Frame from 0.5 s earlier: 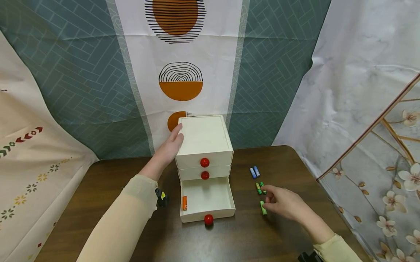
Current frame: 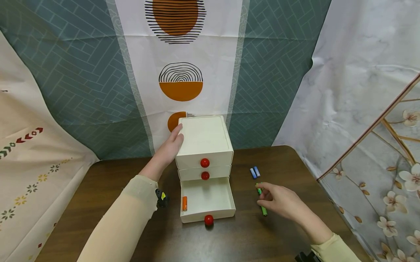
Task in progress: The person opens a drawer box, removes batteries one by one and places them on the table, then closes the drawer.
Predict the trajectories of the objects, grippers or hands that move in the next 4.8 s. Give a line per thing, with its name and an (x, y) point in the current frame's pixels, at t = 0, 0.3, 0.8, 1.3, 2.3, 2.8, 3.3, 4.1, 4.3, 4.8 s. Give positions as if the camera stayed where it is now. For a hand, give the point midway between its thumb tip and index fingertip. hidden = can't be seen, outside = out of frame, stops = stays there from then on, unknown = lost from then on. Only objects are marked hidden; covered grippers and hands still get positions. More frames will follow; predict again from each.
right hand: (254, 197) (251, 196) (246, 195) (240, 194) (226, 195) (219, 197) (212, 197) (203, 197) (200, 197) (195, 198)

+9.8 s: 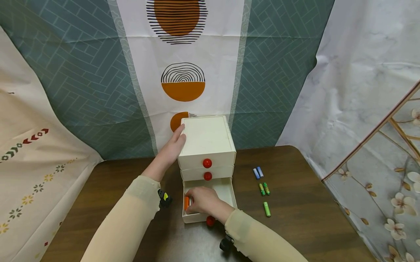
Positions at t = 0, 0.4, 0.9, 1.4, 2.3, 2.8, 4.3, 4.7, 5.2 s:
orange battery: (187, 204) (187, 203) (188, 202) (188, 201) (191, 200) (195, 199) (205, 196) (209, 195) (214, 194)
right hand: (185, 206) (187, 206) (186, 204) (187, 205) (190, 203) (193, 201) (202, 199) (206, 199) (212, 197)

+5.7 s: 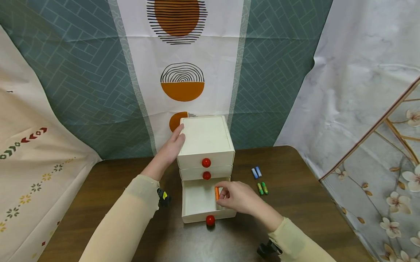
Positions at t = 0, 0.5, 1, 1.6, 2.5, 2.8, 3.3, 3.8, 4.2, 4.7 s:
orange battery: (217, 194) (221, 192) (226, 191) (235, 189) (247, 188) (252, 189) (261, 189) (268, 191) (272, 194) (274, 200)
right hand: (214, 196) (218, 195) (223, 193) (233, 191) (244, 190) (249, 190) (258, 191) (266, 193) (269, 196) (271, 202)

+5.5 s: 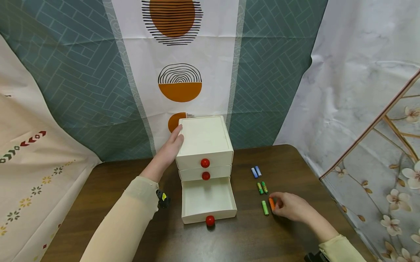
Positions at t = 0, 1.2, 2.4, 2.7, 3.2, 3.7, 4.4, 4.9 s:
right hand: (270, 206) (269, 208) (265, 200) (260, 199) (251, 201) (242, 205) (229, 213) (219, 220)

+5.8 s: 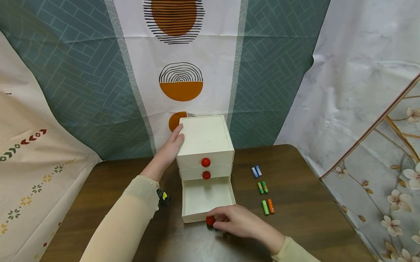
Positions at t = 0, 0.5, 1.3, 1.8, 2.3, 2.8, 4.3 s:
white drawer with red knob: (209, 201) (209, 201) (209, 201) (209, 199) (208, 195) (207, 193) (206, 183)
right hand: (207, 224) (207, 225) (205, 225) (205, 222) (204, 217) (204, 214) (201, 192)

